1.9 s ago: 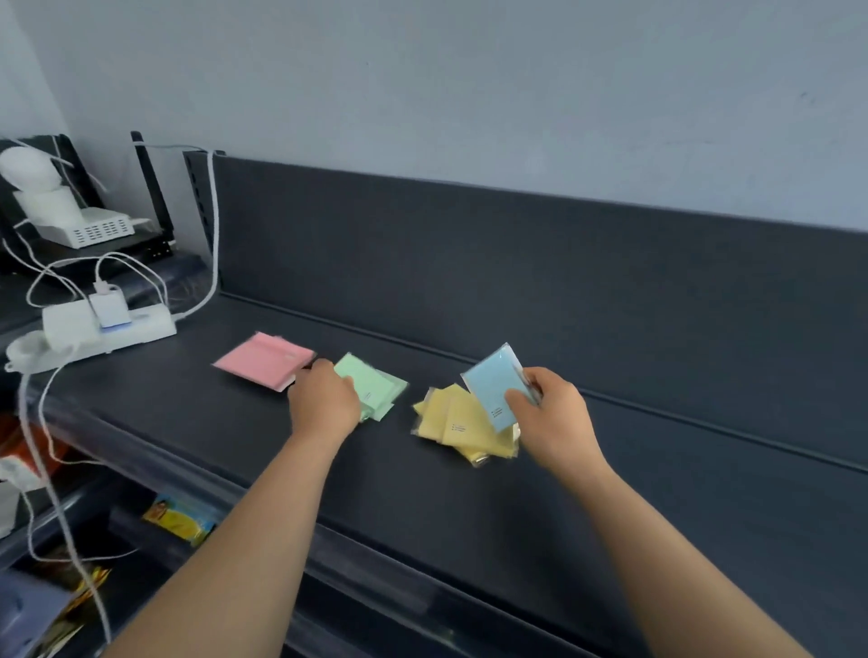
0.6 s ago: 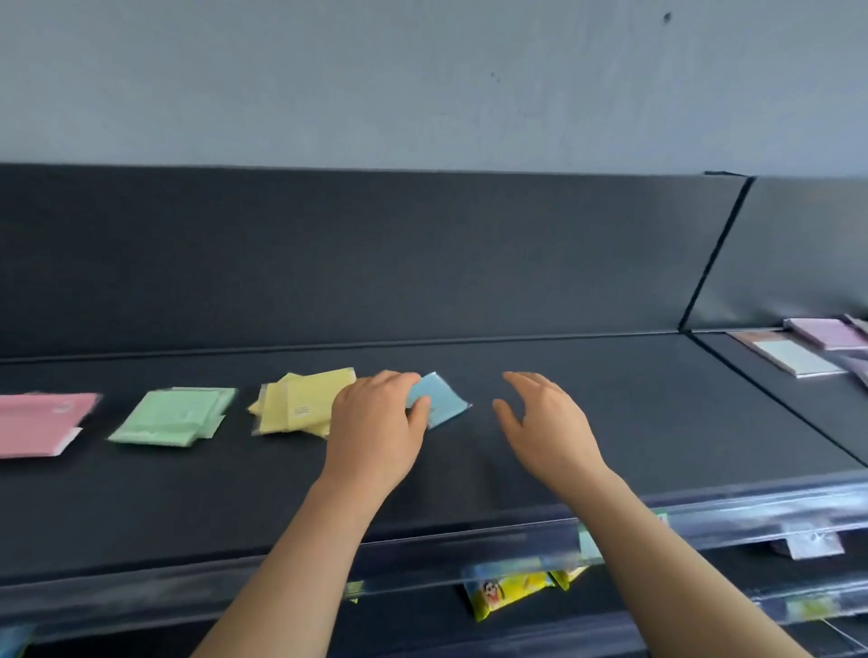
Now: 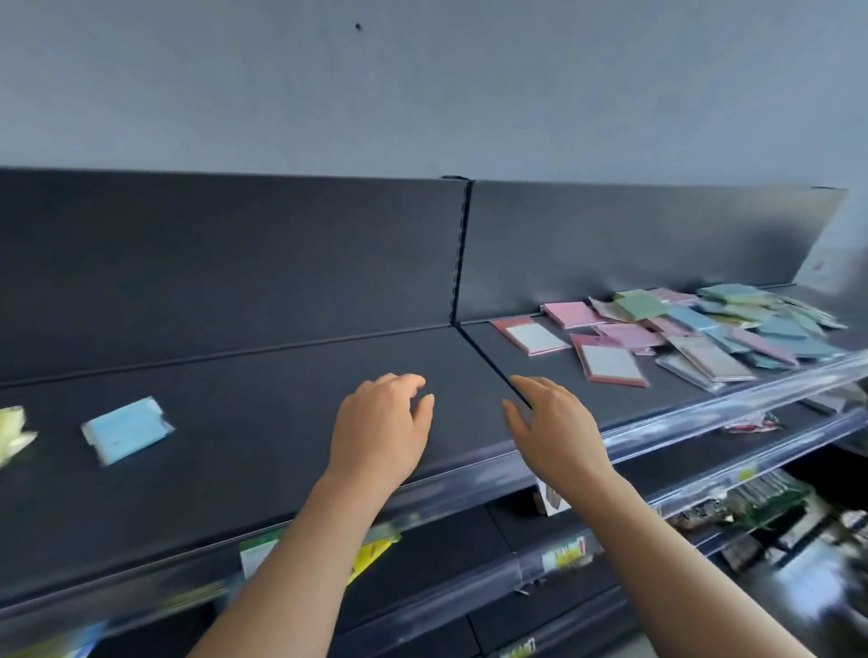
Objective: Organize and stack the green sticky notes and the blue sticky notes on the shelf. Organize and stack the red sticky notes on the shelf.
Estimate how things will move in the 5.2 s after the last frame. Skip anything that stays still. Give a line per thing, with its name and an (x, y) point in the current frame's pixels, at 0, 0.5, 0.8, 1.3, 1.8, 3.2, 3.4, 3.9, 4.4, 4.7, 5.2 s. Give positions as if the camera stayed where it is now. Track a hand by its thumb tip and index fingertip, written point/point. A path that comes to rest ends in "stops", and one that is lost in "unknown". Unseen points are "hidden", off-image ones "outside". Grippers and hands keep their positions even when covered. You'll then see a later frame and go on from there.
red-backed white sticky note pack: (530, 335) (530, 335) (537, 335) (528, 357) (531, 347) (257, 385) (225, 385) (197, 404) (187, 418) stops
red-backed white sticky note pack: (609, 360) (609, 360) (600, 358) (601, 346) (576, 356) (313, 381) (284, 384) (245, 401) (235, 395) stops
left hand: (427, 386)/(423, 369) (529, 350)/(516, 346) (532, 330)/(517, 328) (533, 363)/(511, 337) (543, 363)/(511, 355) (252, 388)/(244, 367) (238, 392)/(221, 381) (203, 406)/(190, 414) (291, 354)/(288, 341) (411, 343)/(404, 337) (564, 331)/(550, 331)
right hand: (508, 395)/(512, 369) (613, 376)/(624, 373) (597, 357)/(624, 354) (596, 346)/(632, 316) (579, 355)/(589, 338) (320, 373)/(330, 357) (286, 376)/(299, 363) (245, 397)/(257, 383) (348, 362)/(357, 342) (454, 357)/(458, 342) (627, 341)/(624, 345)

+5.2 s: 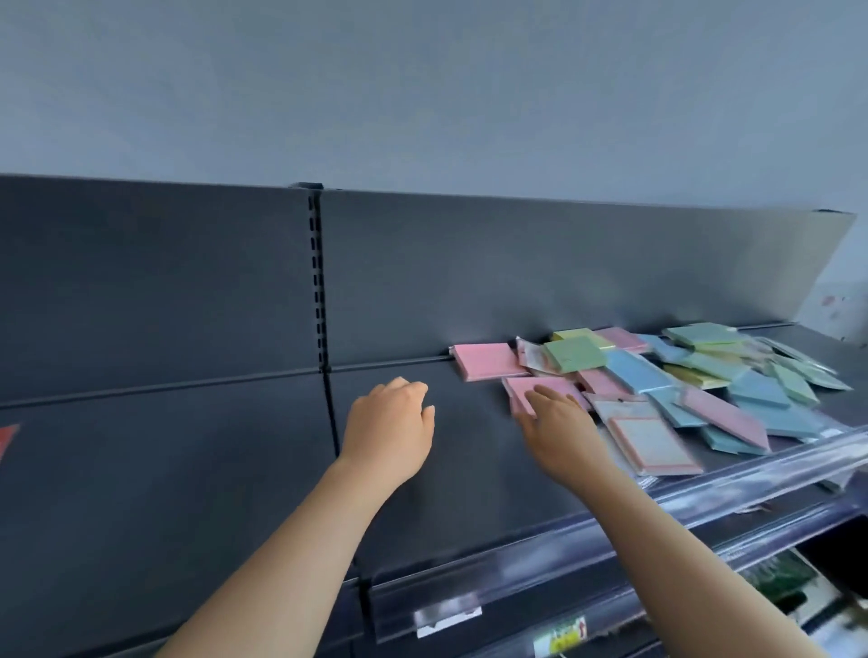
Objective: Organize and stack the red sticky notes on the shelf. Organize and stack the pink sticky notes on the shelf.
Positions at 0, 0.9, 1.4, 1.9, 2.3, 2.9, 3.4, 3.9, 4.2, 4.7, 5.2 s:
large pink sticky note pack: (488, 361) (448, 386) (439, 390) (380, 404) (230, 429) outside hidden outside outside outside outside
large pink sticky note pack: (540, 392) (499, 416) (497, 421) (445, 417) (315, 421) outside outside outside outside outside outside
left hand: (427, 398)/(420, 393) (431, 380)/(422, 390) (441, 411)/(405, 380) (362, 414)/(365, 383) (195, 433)/(196, 415) outside unknown
right hand: (525, 411)/(528, 413) (500, 425)/(504, 385) (487, 441)/(509, 391) (462, 420)/(461, 386) (336, 418)/(325, 388) outside outside outside outside outside outside

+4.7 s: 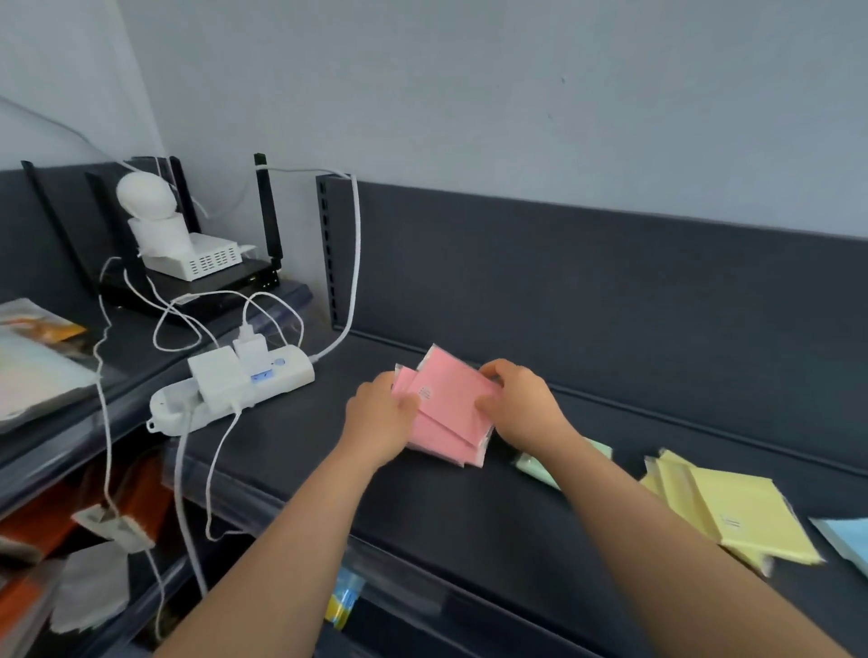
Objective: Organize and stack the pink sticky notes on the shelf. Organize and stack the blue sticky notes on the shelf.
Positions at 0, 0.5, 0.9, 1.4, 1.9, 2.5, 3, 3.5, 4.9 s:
large pink sticky note pack: (429, 426) (439, 431) (415, 406) stops
left hand: (421, 388)/(409, 384) (416, 382)/(400, 357) (512, 398)/(508, 375) (774, 472)/(756, 435) outside outside outside unknown
right hand: (487, 400)/(478, 376) (480, 387)/(486, 364) (560, 399)/(567, 375) (867, 518)/(866, 504) outside unknown

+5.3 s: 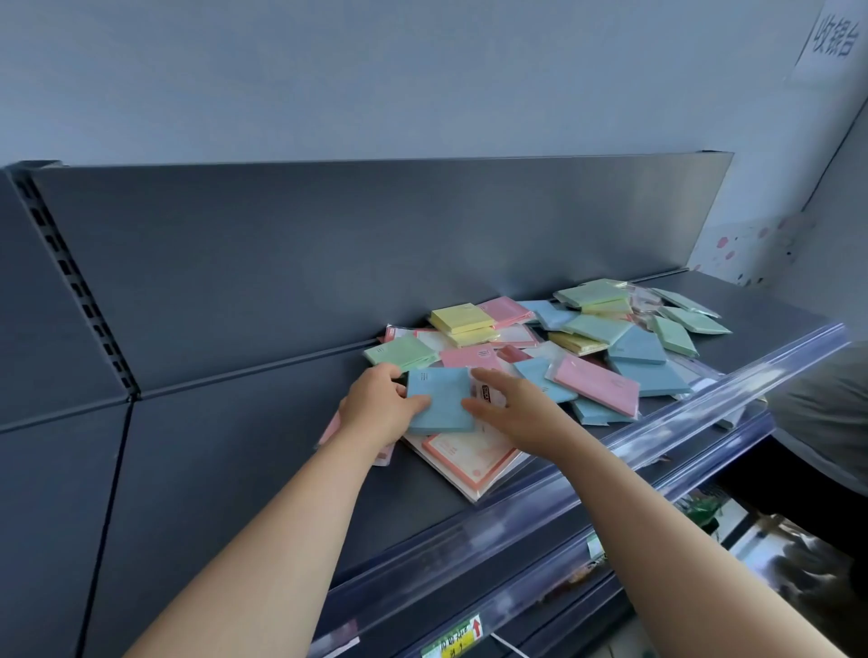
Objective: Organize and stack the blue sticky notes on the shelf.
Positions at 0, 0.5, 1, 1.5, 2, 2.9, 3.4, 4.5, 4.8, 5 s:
large blue sticky note pack: (442, 400) (427, 396) (370, 370) (137, 405) outside outside outside stops
small blue sticky note pack: (545, 379) (535, 369) (420, 345) (227, 385) outside outside outside outside stops
left hand: (429, 399)/(401, 377) (385, 367)/(389, 387) (325, 356)/(330, 336) (94, 434)/(97, 375) outside outside outside outside (13, 540)/(43, 530) (180, 503)/(191, 496)
right hand: (465, 397)/(472, 366) (542, 385)/(539, 398) (444, 354)/(435, 338) (247, 398)/(244, 372) outside outside outside outside (199, 530)/(233, 485) (362, 500)/(369, 492)

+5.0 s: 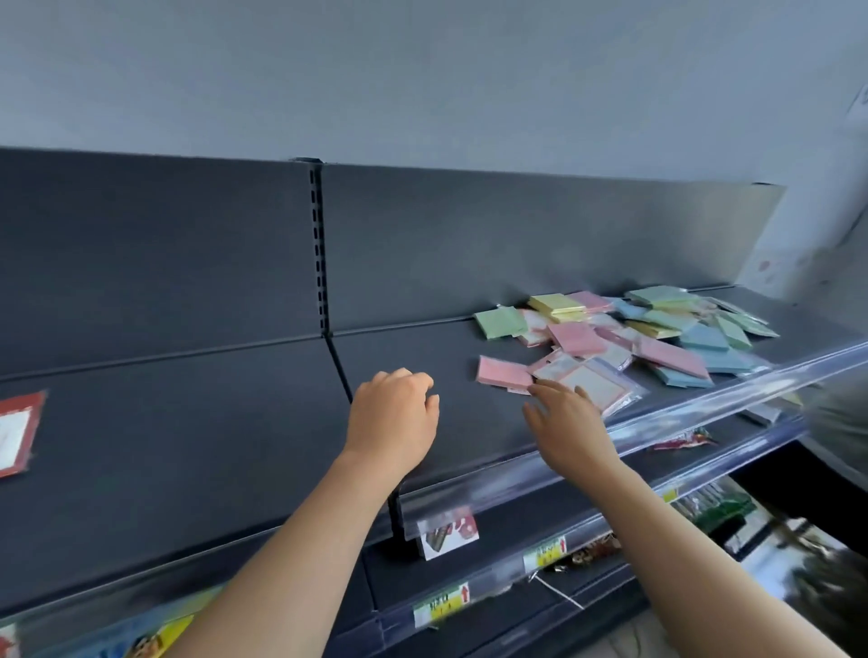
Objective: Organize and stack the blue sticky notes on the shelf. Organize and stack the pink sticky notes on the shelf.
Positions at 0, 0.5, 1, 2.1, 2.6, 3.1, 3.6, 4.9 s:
small pink sticky note pack: (505, 373) (505, 373) (503, 372) (469, 337) (358, 356) (11, 444) outside outside
square pink sticky note pack: (578, 339) (578, 339) (578, 339) (544, 300) (439, 336) (154, 406) outside outside
left hand: (431, 387)/(423, 389) (495, 363)/(493, 362) (505, 382)/(476, 354) (460, 334)/(466, 330) (350, 357)/(352, 353) outside outside unknown
right hand: (534, 404)/(528, 405) (587, 390)/(602, 378) (568, 387)/(601, 371) (555, 289)/(550, 285) (444, 315)/(439, 314) (168, 361)/(165, 352) outside outside

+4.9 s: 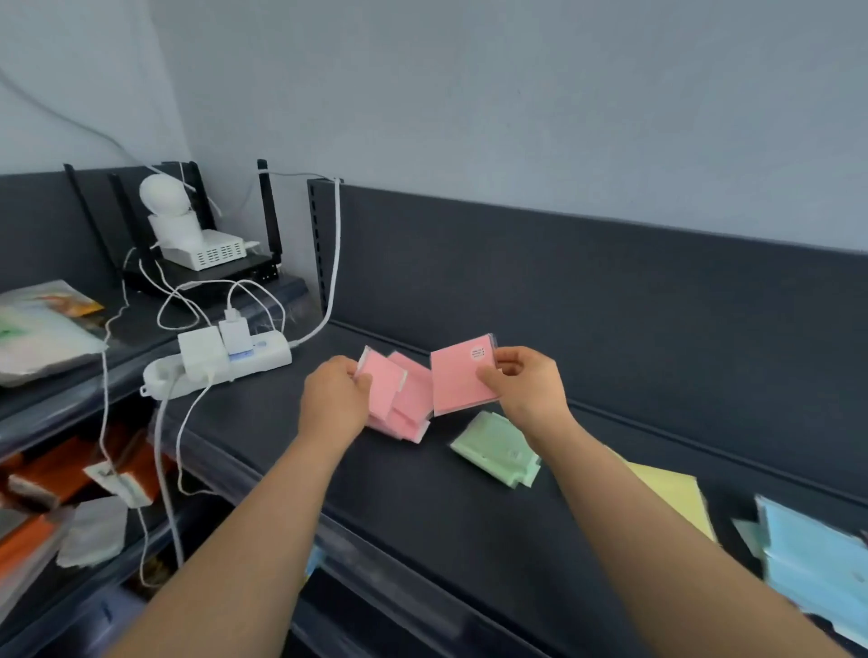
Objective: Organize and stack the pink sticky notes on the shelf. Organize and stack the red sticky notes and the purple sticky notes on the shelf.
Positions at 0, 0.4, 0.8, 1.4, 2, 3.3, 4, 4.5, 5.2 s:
square pink sticky note pack: (462, 374) (414, 375) (404, 384) (427, 385) (427, 385) hidden hidden hidden hidden
left hand: (360, 374)/(355, 372) (344, 371)/(354, 378) (347, 376)/(352, 376) (429, 379)/(433, 372) (831, 551)/(815, 511) unknown
right hand: (486, 367)/(488, 358) (437, 367)/(440, 358) (419, 372)/(425, 370) (522, 390)/(529, 374) outside unknown

